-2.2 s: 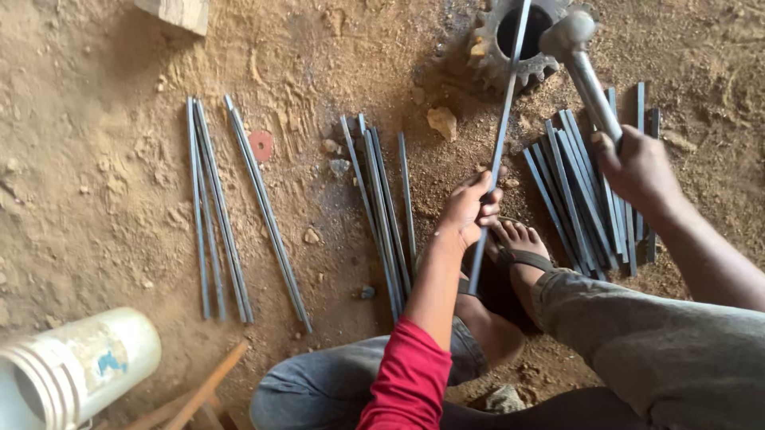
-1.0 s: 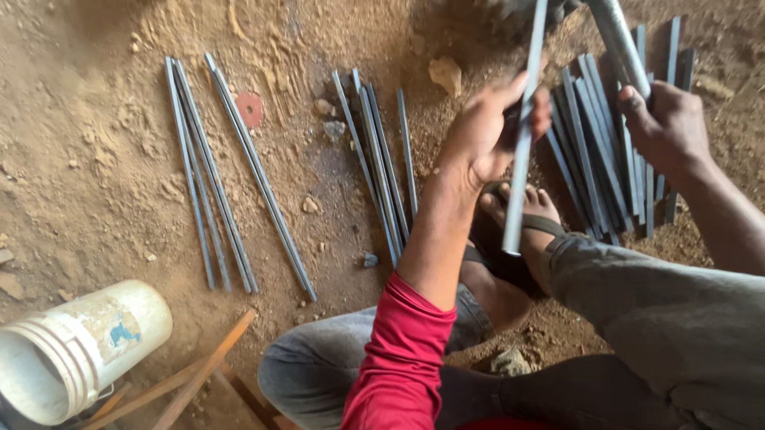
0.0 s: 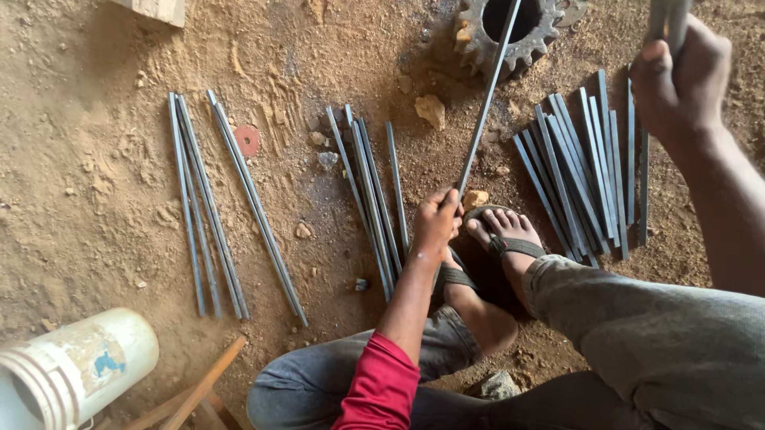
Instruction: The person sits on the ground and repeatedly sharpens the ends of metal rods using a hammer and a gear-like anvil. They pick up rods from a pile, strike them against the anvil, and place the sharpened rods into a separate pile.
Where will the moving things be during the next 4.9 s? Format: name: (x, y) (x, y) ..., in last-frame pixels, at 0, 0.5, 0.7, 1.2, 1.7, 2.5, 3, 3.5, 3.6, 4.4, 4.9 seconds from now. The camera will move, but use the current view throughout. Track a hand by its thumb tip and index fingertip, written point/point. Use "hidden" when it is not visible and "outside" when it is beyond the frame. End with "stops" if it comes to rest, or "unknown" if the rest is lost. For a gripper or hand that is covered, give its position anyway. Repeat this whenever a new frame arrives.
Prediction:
square metal rod: (475, 143) (483, 131) (501, 134) (562, 174) (513, 169) (469, 139) (471, 142) (544, 153) (552, 157) (556, 181) (460, 150)
metal-handled hammer: (667, 21) (585, 59) (574, 64) (584, 85) (586, 89) (624, 33) (616, 26) (584, 78) (586, 81) (594, 94) (588, 71)
left hand: (456, 192)/(464, 192) (463, 184)/(473, 180) (489, 154)/(512, 149) (527, 114)/(558, 109) (503, 138)/(523, 138) (448, 181)/(458, 192) (447, 198)/(455, 206) (521, 114)/(548, 115) (523, 110)/(548, 106) (520, 121)/(550, 112) (438, 206)/(441, 203)
right hand: (639, 50)/(636, 79) (602, 101)/(604, 124) (587, 119)/(598, 136) (582, 124)/(595, 133) (590, 125)/(594, 142) (631, 64)/(625, 91) (617, 75)/(614, 98) (587, 122)/(596, 134) (588, 124)/(595, 137) (591, 129)/(600, 136) (600, 109)/(605, 139)

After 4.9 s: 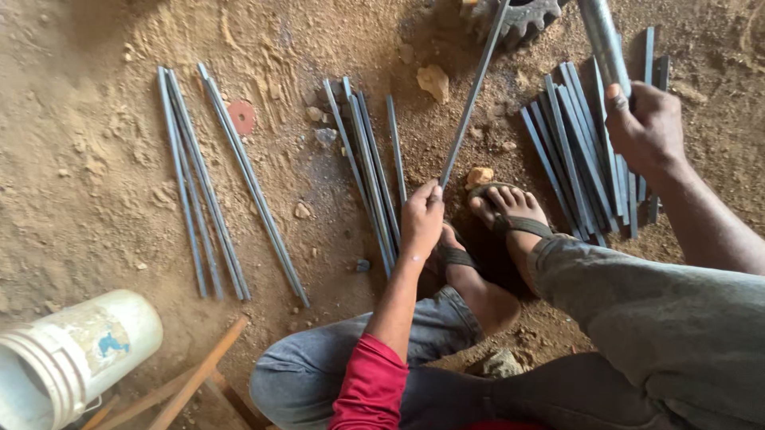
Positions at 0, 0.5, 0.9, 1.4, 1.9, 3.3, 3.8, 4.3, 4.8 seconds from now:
square metal rod: (464, 125) (473, 120) (472, 123) (471, 116) (469, 115) (567, 132) (490, 117) (471, 123) (476, 113)
metal-handled hammer: (602, 38) outside outside outside outside (582, 43) (582, 29) (618, 7) outside
left hand: (441, 185)/(444, 182) (451, 177)/(459, 179) (448, 179)/(459, 190) (445, 178)/(454, 193) (447, 180)/(444, 191) (529, 84)/(560, 52) (476, 166)/(485, 170) (455, 178)/(451, 181) (452, 196)/(451, 200)
right hand: (613, 80)/(618, 112) (629, 45)/(637, 80) (650, 15)/(638, 52) (629, 9)/(626, 28) outside/(625, 41) (592, 93)/(603, 112) (597, 90)/(595, 116) (612, 49)/(609, 76) (622, 11)/(619, 40)

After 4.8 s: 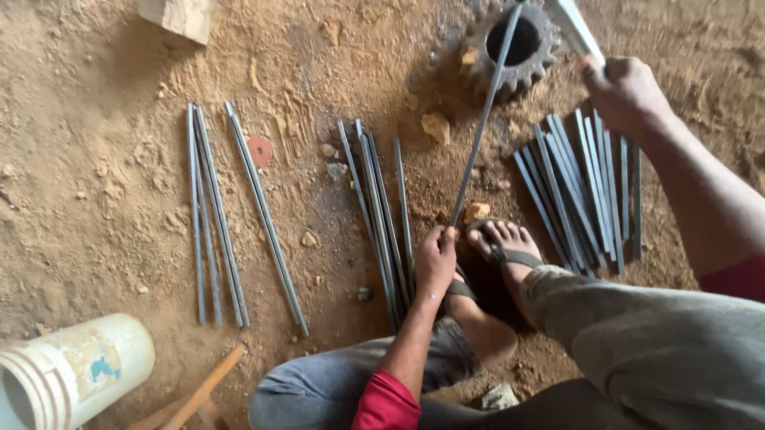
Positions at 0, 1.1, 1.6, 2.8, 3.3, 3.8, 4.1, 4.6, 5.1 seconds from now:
square metal rod: (473, 155) (562, 163) (490, 142) (536, 85) (565, 86) (553, 91) (505, 112) (498, 116) (501, 93)
metal-handled hammer: (576, 30) (582, 107) (587, 104) (564, 94) (582, 126) (578, 115) (570, 98) (638, 77) (576, 90)
left hand: (451, 230)/(450, 234) (529, 130)/(549, 111) (490, 153)/(500, 152) (530, 98)/(543, 82) (536, 89)/(554, 69) (529, 93)/(548, 87) (499, 153)/(516, 153) (485, 149)/(500, 164) (492, 143)/(515, 152)
right hand: (597, 75)/(597, 98) (579, 161)/(594, 151) (597, 134)/(603, 159) (576, 145)/(589, 161) (577, 146)/(587, 161) (578, 146)/(589, 160) (583, 143)/(589, 161) (608, 115)/(606, 132) (587, 134)/(591, 149)

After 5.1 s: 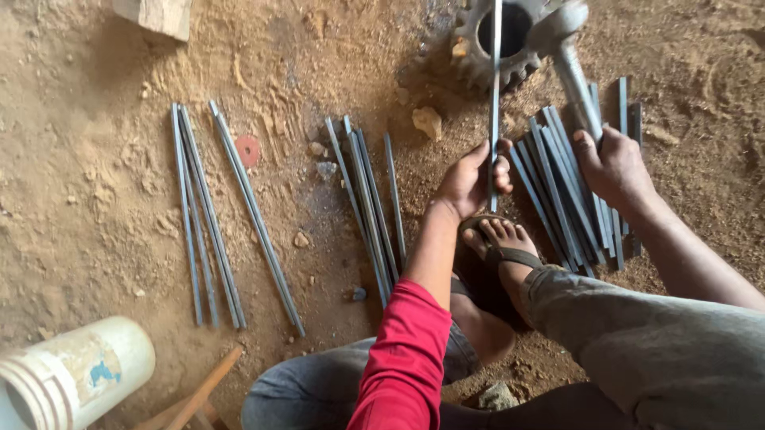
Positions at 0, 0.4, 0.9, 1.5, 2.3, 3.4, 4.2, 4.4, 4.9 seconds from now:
square metal rod: (495, 84) (489, 31) outside (514, 134) (511, 160) (468, 147) (465, 142) (468, 140) (474, 128)
metal-handled hammer: (574, 78) (565, 81) (557, 82) (570, 80) (583, 102) (580, 41) (679, 8) outside (571, 68)
left hand: (486, 137)/(510, 146) (490, 50)/(502, 47) outside (498, 152)/(523, 137) (499, 154)/(524, 147) (445, 219)/(449, 220) (439, 226)/(436, 236) (439, 226)/(435, 232) (451, 215)/(455, 220)
right hand: (586, 125)/(591, 139) (577, 134)/(582, 149) (571, 137)/(575, 148) (576, 135)/(587, 144) (581, 135)/(590, 150) (602, 85)/(602, 104) (658, 28)/(644, 67) (658, 34)/(643, 67) (589, 119)/(598, 136)

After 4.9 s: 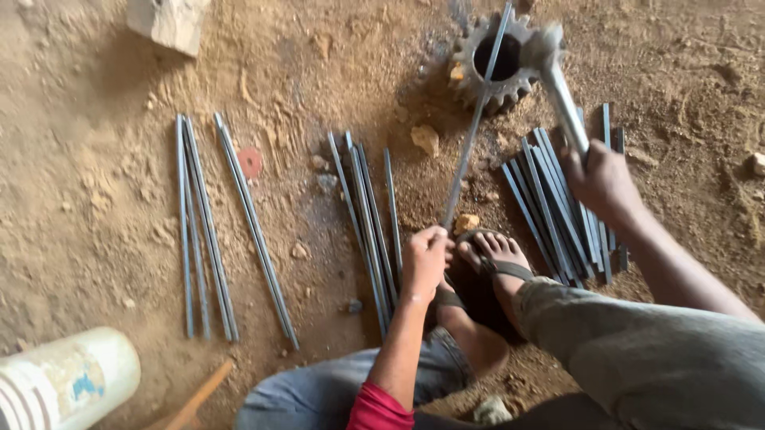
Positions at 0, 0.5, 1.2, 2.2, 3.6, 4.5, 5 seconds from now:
square metal rod: (470, 146) (534, 181) (530, 190) (486, 142) (542, 195) (478, 157) (482, 149)
metal-handled hammer: (559, 93) (563, 115) (569, 129) (578, 90) (571, 132) (623, 105) (575, 102)
left hand: (446, 228)/(451, 233) (509, 158)/(520, 128) (496, 155)/(527, 161) (478, 181)/(491, 180) (509, 155)/(530, 139) (465, 182)/(486, 197) (472, 173)/(490, 184)
right hand: (576, 140)/(585, 156) (571, 160)/(581, 168) (570, 160)/(580, 172) (579, 143)/(580, 154) (563, 177)/(575, 169) (608, 134)/(600, 145) (583, 138)/(589, 152)

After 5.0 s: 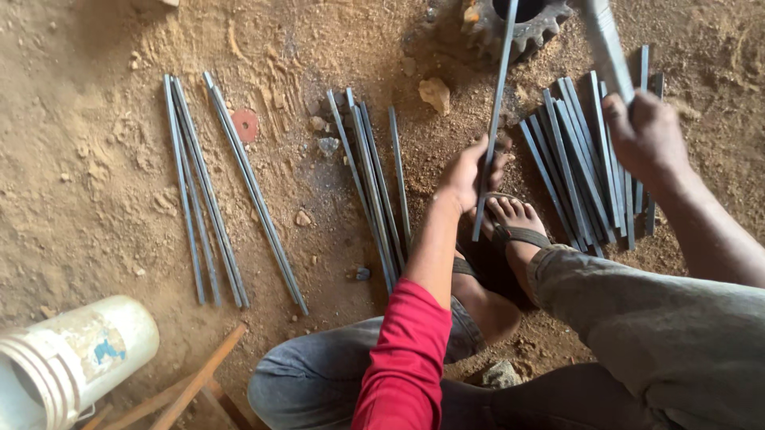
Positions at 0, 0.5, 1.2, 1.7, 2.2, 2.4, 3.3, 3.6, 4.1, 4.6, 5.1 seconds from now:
square metal rod: (497, 105) (526, 142) (570, 162) (495, 96) (490, 98) (488, 111) (578, 176) (573, 183) (563, 183) (466, 138) (474, 126)
metal-handled hammer: (607, 45) (589, 64) (593, 74) (617, 41) (607, 16) (634, 15) (586, 62) (593, 75) (593, 81) (607, 54) (587, 30)
left hand: (486, 133)/(505, 144) (520, 100)/(536, 95) (528, 77)/(549, 67) (498, 76)/(510, 79) (489, 85)/(501, 99) (479, 133)/(492, 146) (539, 85)/(561, 69) (526, 80)/(560, 64) (523, 91)/(552, 72) (452, 186)/(456, 190) (462, 171)/(462, 181)
right hand: (613, 89)/(618, 105) (592, 113)/(606, 129) (597, 119)/(606, 129) (617, 89)/(616, 116) (614, 61)/(622, 86) (617, 55)/(624, 81) (586, 123)/(600, 121) (585, 119)/(601, 126) (588, 118)/(596, 129) (496, 227)/(483, 212) (486, 237)/(468, 218)

